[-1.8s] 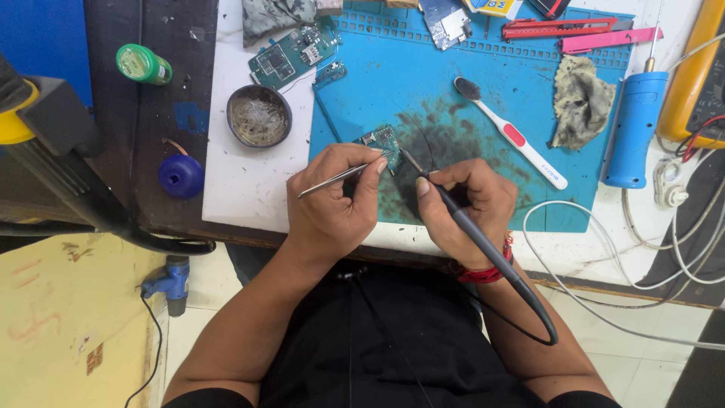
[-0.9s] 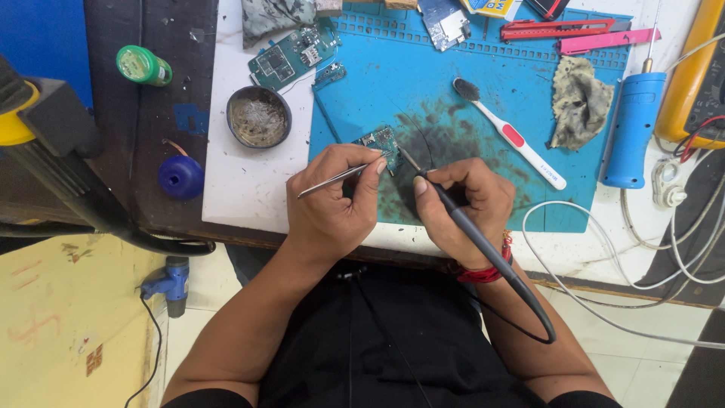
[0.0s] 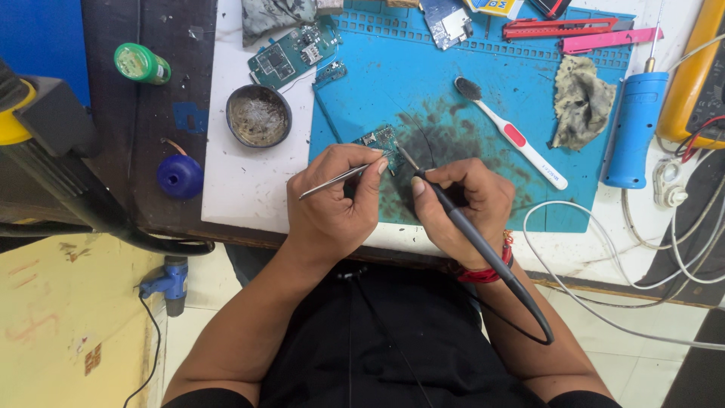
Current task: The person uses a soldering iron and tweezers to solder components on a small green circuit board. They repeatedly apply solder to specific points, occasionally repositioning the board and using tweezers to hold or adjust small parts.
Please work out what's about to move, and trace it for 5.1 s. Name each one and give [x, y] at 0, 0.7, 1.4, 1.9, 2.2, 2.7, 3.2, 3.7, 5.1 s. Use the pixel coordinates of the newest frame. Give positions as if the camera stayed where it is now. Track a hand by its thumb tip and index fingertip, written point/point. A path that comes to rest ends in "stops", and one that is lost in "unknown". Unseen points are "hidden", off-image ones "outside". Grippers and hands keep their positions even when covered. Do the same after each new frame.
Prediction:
dark gray soldering iron: [462, 222] [461, 221] [464, 221] [475, 207] [457, 224] [424, 209] [395, 194] [380, 184] [458, 228]
metal tweezers: [341, 177] [341, 178] [342, 177] [313, 176] [312, 179] [285, 183] [251, 225] [255, 225] [314, 182]
small green circuit board with long thin arm: [379, 142] [379, 142] [379, 142] [379, 142] [379, 142] [371, 150] [372, 154] [373, 143] [381, 147]
left hand: [381, 161]/[372, 156] [381, 162]/[372, 157] [381, 163]/[373, 159] [359, 163]/[348, 152] [357, 165]/[346, 155] [323, 170]/[311, 156] [289, 209]/[274, 196] [293, 208]/[276, 195] [358, 165]/[351, 161]
right hand: [421, 179]/[435, 179] [419, 179]/[432, 176] [423, 174]/[438, 171] [439, 157]/[457, 152] [432, 168]/[444, 168] [399, 199]/[389, 144] [388, 195]/[384, 141] [376, 184]/[399, 136] [416, 189]/[427, 182]

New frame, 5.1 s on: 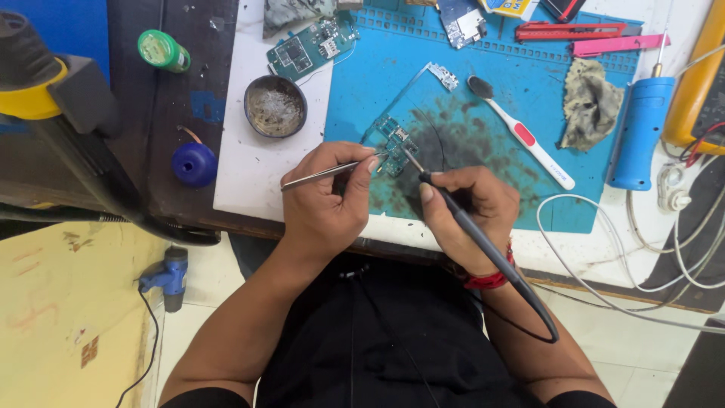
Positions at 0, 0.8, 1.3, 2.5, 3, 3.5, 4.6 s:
dark gray soldering iron: [467, 223] [464, 213] [441, 191] [448, 191] [442, 190] [480, 209] [496, 209]
metal tweezers: [328, 172] [333, 177] [315, 165] [288, 136] stops
small green circuit board with long thin arm: [394, 141] [394, 141] [402, 144] [410, 145] [408, 137] stops
round dark metal tin: [275, 107] [275, 107] [275, 107] [259, 65] [266, 73] [273, 81] [273, 81]
left hand: [372, 157]/[365, 153] [375, 162]/[367, 157] [358, 165]/[356, 174] [318, 101]/[315, 82] [311, 85]/[314, 88] [365, 164]/[369, 157] [388, 176]/[387, 173]
right hand: [427, 184]/[438, 178] [427, 181]/[435, 169] [421, 174]/[438, 136] [412, 175]/[449, 131] [400, 178]/[445, 131] [441, 194]/[461, 159] [467, 176]/[484, 159]

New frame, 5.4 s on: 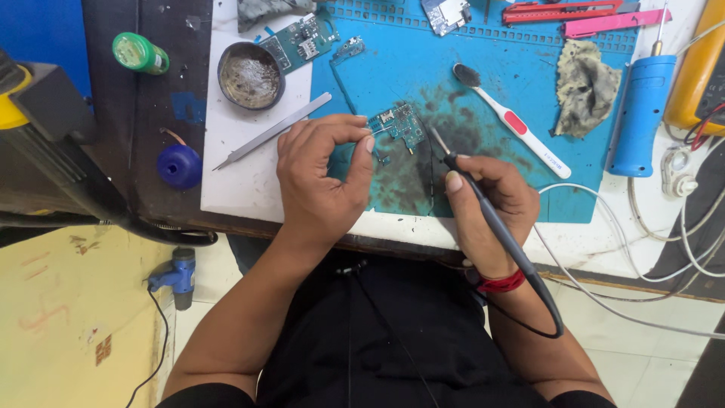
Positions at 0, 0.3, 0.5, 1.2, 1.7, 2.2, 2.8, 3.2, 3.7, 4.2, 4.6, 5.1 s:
dark gray soldering iron: [491, 215] [478, 215] [479, 216] [472, 199] [455, 199] [474, 203] [490, 223] [483, 227] stops
short piece of solder wire: [382, 130] [383, 127] [382, 129] [386, 134] [386, 137] [392, 146] [398, 152] [403, 155] stops
left hand: [369, 143]/[365, 139] [369, 139]/[362, 136] [368, 139]/[363, 136] [372, 143]/[367, 139] [372, 147]/[367, 142] [380, 157]/[376, 152] [396, 165]/[392, 157] stops
right hand: [454, 178]/[462, 161] [441, 176]/[456, 159] [443, 169]/[451, 150] [450, 166]/[464, 131] [437, 172]/[440, 135] [444, 171]/[464, 125] [455, 190]/[463, 177] [444, 193]/[452, 189] stops

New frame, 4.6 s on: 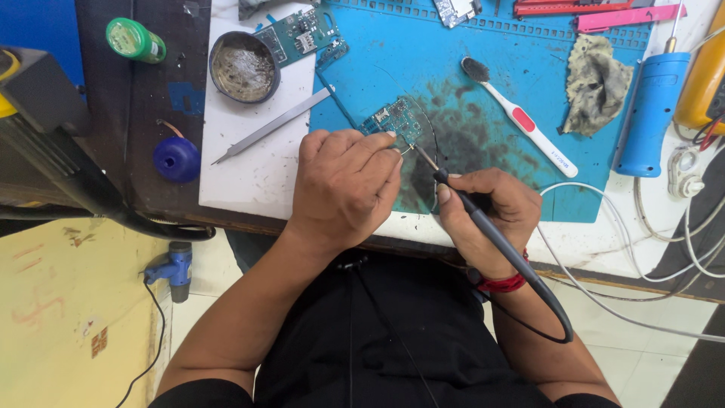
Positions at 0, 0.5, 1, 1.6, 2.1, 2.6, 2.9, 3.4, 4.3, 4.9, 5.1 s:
small green circuit board with long thin arm: [394, 120] [394, 120] [394, 120] [394, 120] [394, 120] [398, 122] [397, 135] [396, 143] stops
short piece of solder wire: [407, 151] [406, 150] [407, 150] [406, 151] [406, 152] [390, 138] [389, 163] [395, 170] [409, 176] stops
left hand: [395, 162]/[394, 157] [396, 163]/[395, 156] [397, 159]/[394, 152] [395, 163]/[391, 157] [395, 163]/[391, 159] [376, 152]/[372, 147] [378, 174]/[372, 168] [383, 180]/[380, 177] [397, 187]/[393, 180] stops
right hand: [445, 189]/[454, 184] [445, 187]/[454, 183] [445, 187]/[454, 182] [444, 188]/[452, 184] [445, 188]/[453, 185] [458, 181]/[469, 173] [458, 179]/[470, 171] [455, 182]/[468, 174] [451, 188]/[464, 187] stops

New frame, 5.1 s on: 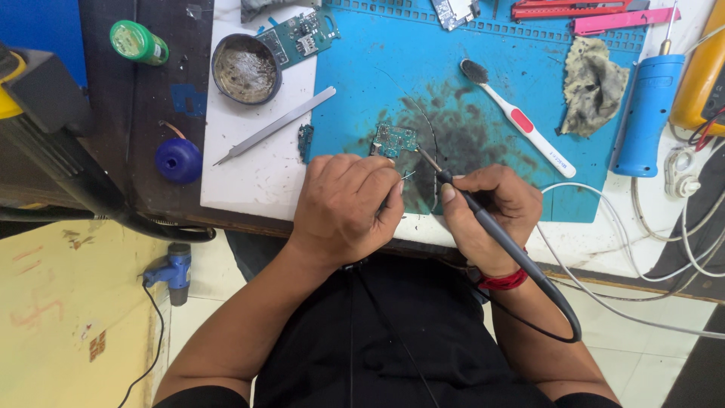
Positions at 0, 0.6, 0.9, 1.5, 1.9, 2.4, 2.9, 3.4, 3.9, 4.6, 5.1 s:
dark gray soldering iron: [489, 223] [489, 224] [489, 223] [492, 223] [488, 222] [496, 222] [490, 221] [500, 219] [493, 215] [469, 235] [453, 244]
short piece of solder wire: [409, 175] [409, 174] [408, 174] [409, 173] [409, 174] [409, 176] [410, 176] [408, 196] [392, 185] [370, 171] [374, 171]
left hand: [396, 184]/[393, 177] [397, 185]/[392, 178] [397, 183]/[392, 176] [398, 183]/[393, 176] [397, 183]/[391, 176] [398, 186]/[395, 181] [398, 186]/[395, 179] [380, 196]/[380, 195] [277, 167]/[273, 160] [359, 180]/[356, 171] [361, 183]/[357, 181]
right hand: [451, 186]/[462, 185] [450, 186]/[461, 185] [452, 186]/[463, 185] [454, 185]/[465, 186] [452, 186]/[463, 186] [460, 184]/[472, 182] [453, 183]/[464, 183] [463, 179]/[475, 178] [462, 177]/[476, 168] [430, 199]/[442, 188] [414, 210]/[425, 205]

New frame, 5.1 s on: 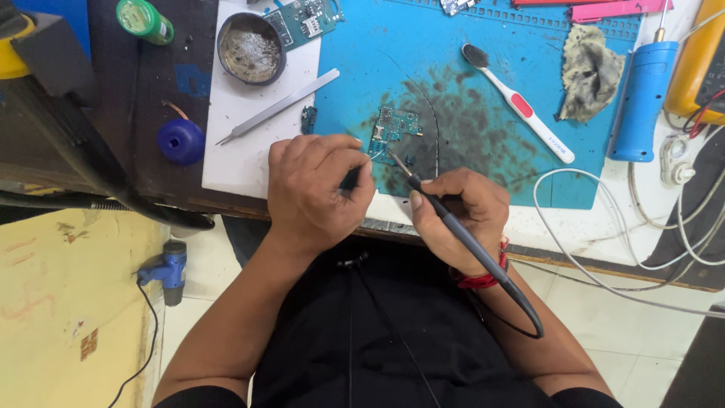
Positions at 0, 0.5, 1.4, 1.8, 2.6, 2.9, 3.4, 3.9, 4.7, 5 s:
dark gray soldering iron: [457, 228] [455, 230] [454, 230] [455, 230] [488, 212] [488, 208] [474, 213] stops
small green circuit board with long thin arm: [395, 125] [395, 125] [395, 125] [395, 125] [407, 110] stops
short piece of solder wire: [378, 153] [378, 161] [378, 161] [376, 156] [403, 151] [399, 147] [398, 139] [397, 139] [402, 149] [404, 165]
left hand: [364, 166]/[361, 163] [369, 172]/[363, 170] [367, 170]/[362, 170] [366, 167]/[362, 164] [393, 165]/[386, 163] [389, 159]/[384, 160] [388, 152]/[381, 155] [387, 153]/[380, 153] [391, 159]/[385, 159] [395, 173]/[388, 172]
right hand: [418, 194]/[428, 188] [417, 198]/[425, 190] [415, 201]/[423, 193] [416, 198]/[425, 191] [452, 179]/[464, 170] [445, 171]/[456, 168] [436, 177]/[446, 174] stops

